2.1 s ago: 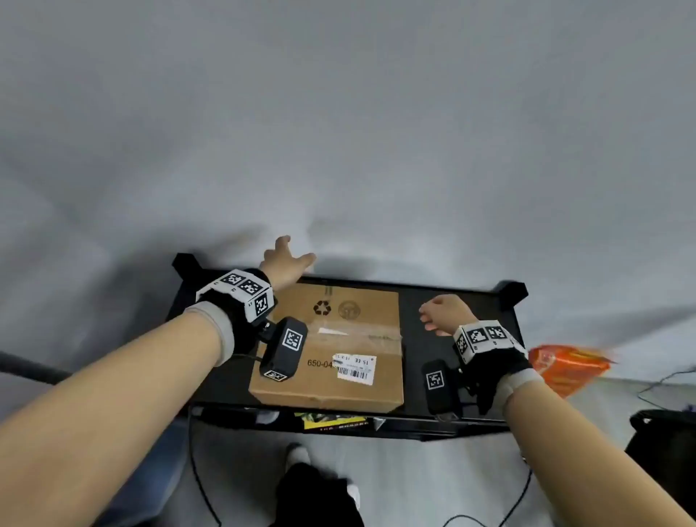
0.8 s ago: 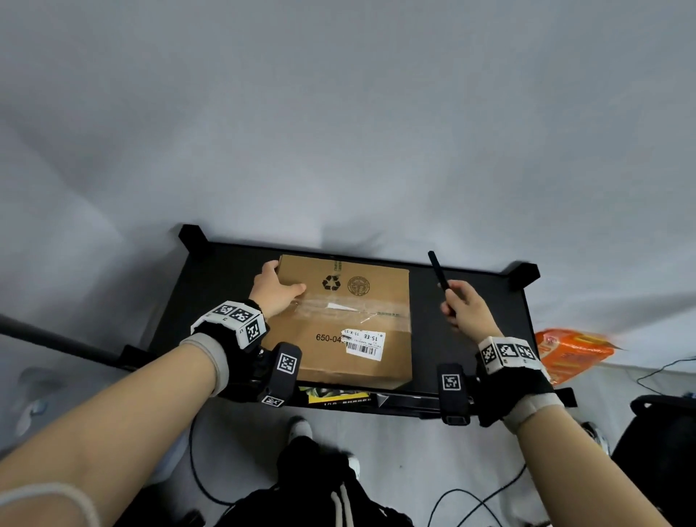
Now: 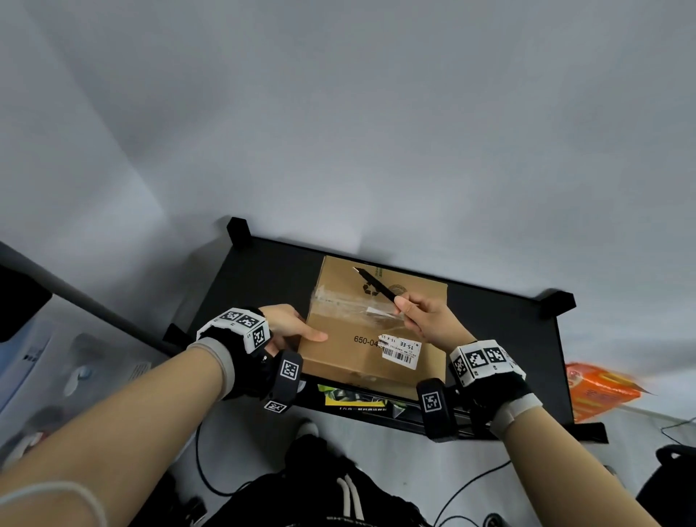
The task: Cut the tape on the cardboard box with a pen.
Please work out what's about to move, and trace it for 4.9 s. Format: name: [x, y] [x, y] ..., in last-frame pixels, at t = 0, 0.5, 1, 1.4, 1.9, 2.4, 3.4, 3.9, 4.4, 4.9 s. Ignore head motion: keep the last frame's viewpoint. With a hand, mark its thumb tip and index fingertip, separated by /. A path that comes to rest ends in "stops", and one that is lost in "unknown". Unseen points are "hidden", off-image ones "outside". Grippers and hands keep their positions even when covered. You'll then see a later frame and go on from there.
black pen: [381, 288] [363, 302] [354, 299] [353, 298] [350, 301] [370, 306] [419, 321] [471, 336] [509, 330] [475, 346]
left hand: [332, 343]/[311, 340] [326, 330]/[315, 337] [339, 322]/[318, 329] [336, 325]/[320, 330] [334, 326]/[320, 332] [335, 326]/[319, 331] [351, 324]/[311, 292] [351, 324]/[307, 293] [348, 318]/[318, 268] [417, 385]/[423, 304]
right hand: [397, 299]/[396, 315] [374, 301]/[369, 302] [362, 295]/[356, 298] [363, 295]/[358, 298] [358, 298]/[355, 301] [378, 304]/[377, 317] [429, 323]/[425, 328] [478, 340]/[474, 342] [524, 334]/[517, 352] [489, 352]/[474, 351]

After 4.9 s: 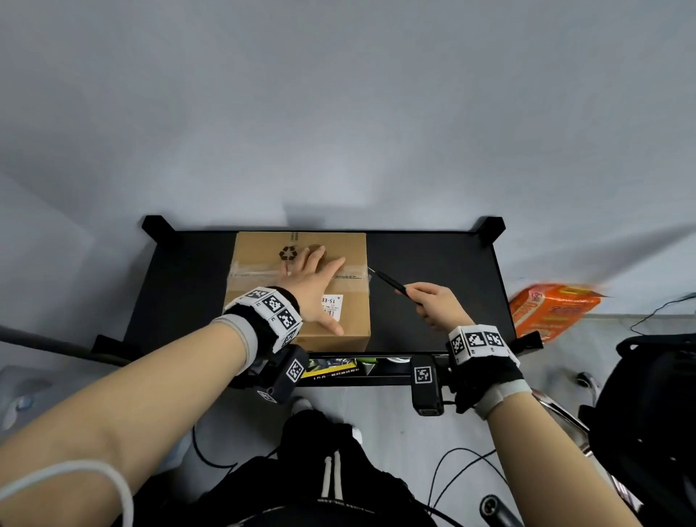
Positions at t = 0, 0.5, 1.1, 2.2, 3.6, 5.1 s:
black pen: [397, 286] [396, 282] [398, 298] [233, 263] [180, 284] [180, 316]
left hand: [342, 335]/[341, 258] [334, 345]/[334, 260] [335, 341]/[335, 261] [249, 257]/[266, 269] [188, 279]/[197, 291] [186, 310]/[195, 323]
right hand: [409, 288]/[397, 291] [409, 286]/[400, 285] [413, 300]/[401, 300] [256, 284]/[260, 281] [331, 269]/[363, 253] [334, 271]/[362, 249]

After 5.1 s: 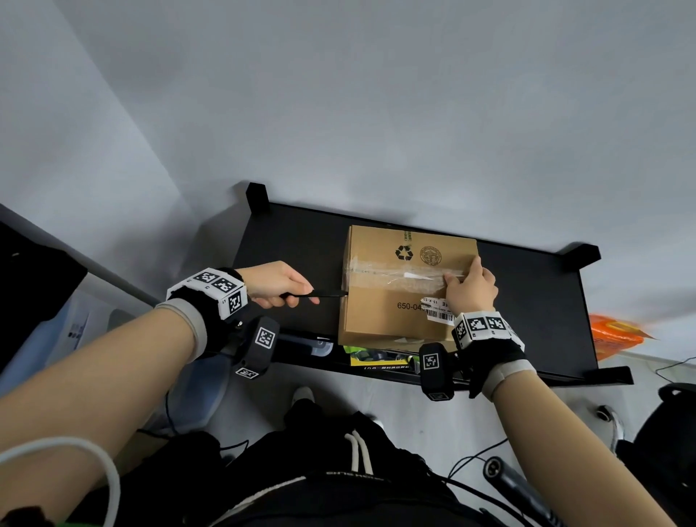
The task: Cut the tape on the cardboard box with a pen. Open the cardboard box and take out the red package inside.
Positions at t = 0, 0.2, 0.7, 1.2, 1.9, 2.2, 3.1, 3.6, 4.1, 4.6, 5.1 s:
brown cardboard box: [409, 287] [409, 287] [409, 287] [409, 287] [409, 287] [409, 287] [409, 287] [423, 294] [430, 300] [420, 313] [423, 313]
black pen: [314, 294] [307, 274] [369, 212] [436, 232] [568, 253] [536, 316] [542, 330] stops
left hand: [311, 289]/[318, 303] [304, 267]/[310, 287] [351, 219]/[359, 230] [404, 252]/[422, 235] [456, 239]/[462, 236] [381, 249]/[350, 234] [365, 246]/[342, 242] [384, 230]/[376, 248] [401, 335]/[387, 314] [372, 346]/[401, 294] [412, 311]/[417, 292]
right hand: [451, 275]/[479, 257] [453, 275]/[480, 257] [446, 237]/[446, 223] [417, 244]/[408, 263] [518, 259]/[511, 267] [509, 318]/[514, 329] [494, 283]/[491, 296] [487, 270]/[484, 296] [479, 346]/[470, 331] [462, 380]/[468, 341] [458, 374]/[462, 328]

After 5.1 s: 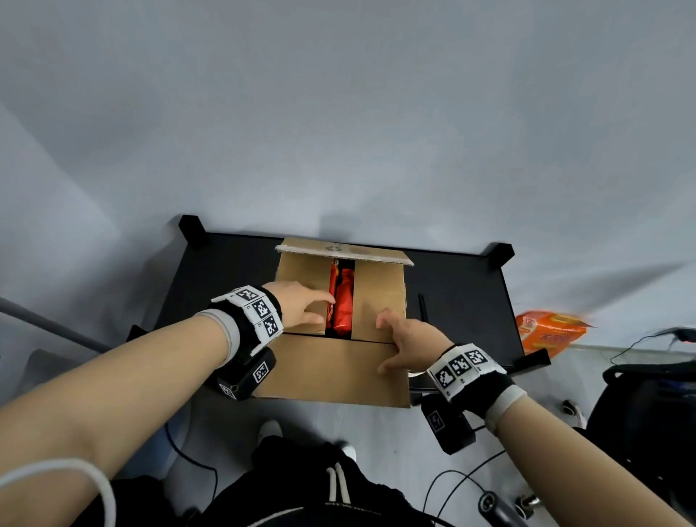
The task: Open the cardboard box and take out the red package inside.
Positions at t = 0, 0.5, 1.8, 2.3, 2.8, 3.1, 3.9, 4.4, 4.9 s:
brown cardboard box: [341, 317] [341, 303] stops
red instant noodle packet: hidden hidden [375, 296] [375, 296] [375, 296] [372, 295] [379, 229] [256, 164] [227, 203]
left hand: [328, 316]/[336, 299] [296, 354]/[331, 298] [244, 282]/[241, 271] [284, 285]/[267, 281] [276, 268]/[264, 252] [293, 254]/[278, 260] [347, 234]/[346, 211] [240, 176]/[243, 155] [219, 211]/[213, 204]
right hand: [375, 370]/[379, 327] [368, 251]/[369, 220] [438, 285]/[438, 267] [400, 303]/[411, 287] [402, 263]/[413, 274] [361, 298]/[380, 301] [410, 201]/[415, 215] [355, 239]/[359, 250] [334, 293]/[352, 297]

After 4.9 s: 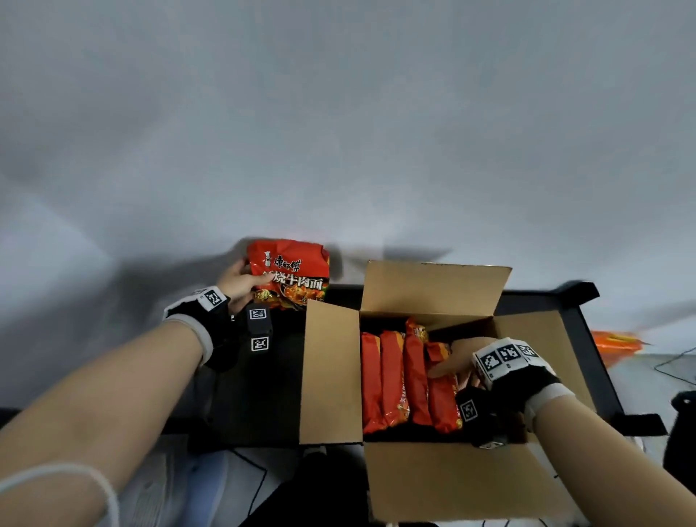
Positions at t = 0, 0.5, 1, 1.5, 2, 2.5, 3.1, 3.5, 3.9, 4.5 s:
brown cardboard box: [433, 382] [433, 382] [433, 382] [433, 382] [431, 382] [440, 421] [434, 412] stops
red instant noodle packet: [288, 273] [289, 285] [311, 294] [311, 294] [311, 294] [311, 294] [301, 296] [299, 300] [277, 287] [281, 283]
red instant noodle packet: [442, 387] [439, 387] [468, 373] [460, 297] [333, 214] [358, 273] [370, 283] stops
left hand: [276, 279]/[264, 265] [280, 290]/[259, 279] [262, 243]/[275, 228] [437, 282]/[433, 247] [313, 220]/[299, 193] [346, 281]/[336, 257] [298, 273]/[291, 276] [291, 308]/[270, 308] [263, 290]/[249, 276] [265, 292]/[246, 273]
right hand: [426, 378]/[448, 382] [421, 377]/[443, 378] [466, 368]/[473, 356] [471, 277]/[452, 249] [442, 295]/[427, 281] [426, 323]/[421, 321] [393, 292]/[394, 280] [391, 291]/[394, 281] [387, 287]/[390, 272] [390, 249]/[396, 250]

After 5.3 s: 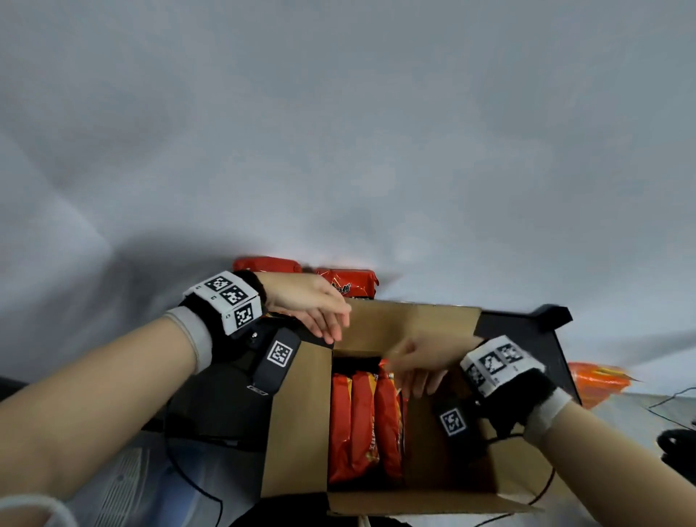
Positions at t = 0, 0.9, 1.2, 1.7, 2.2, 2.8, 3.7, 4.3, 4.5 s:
brown cardboard box: [405, 418] [405, 418] [405, 418] [398, 414] [395, 401] [397, 403] [397, 403] [397, 403] [399, 396]
red instant noodle packet: [389, 424] [454, 294] [474, 225] [420, 299] [411, 296] [413, 289] stops
red instant noodle packet: [363, 424] [363, 424] [363, 424] [363, 424] [363, 424] [363, 424] [486, 299] [536, 254] [523, 290]
left hand: [350, 305]/[345, 323] [426, 289]/[429, 262] [427, 276]/[415, 249] [379, 332]/[386, 326] [379, 310]/[388, 305] [358, 280]/[370, 269] [449, 243]/[443, 260] [482, 272]/[469, 244] [426, 303]/[426, 290]
right hand: [380, 364]/[396, 379] [488, 273]/[476, 279] [502, 236]/[499, 211] [438, 302]/[427, 278] [439, 285]/[437, 278] [370, 375]/[389, 381] [500, 262]/[486, 271] [555, 255]/[553, 231] [540, 290]/[533, 270]

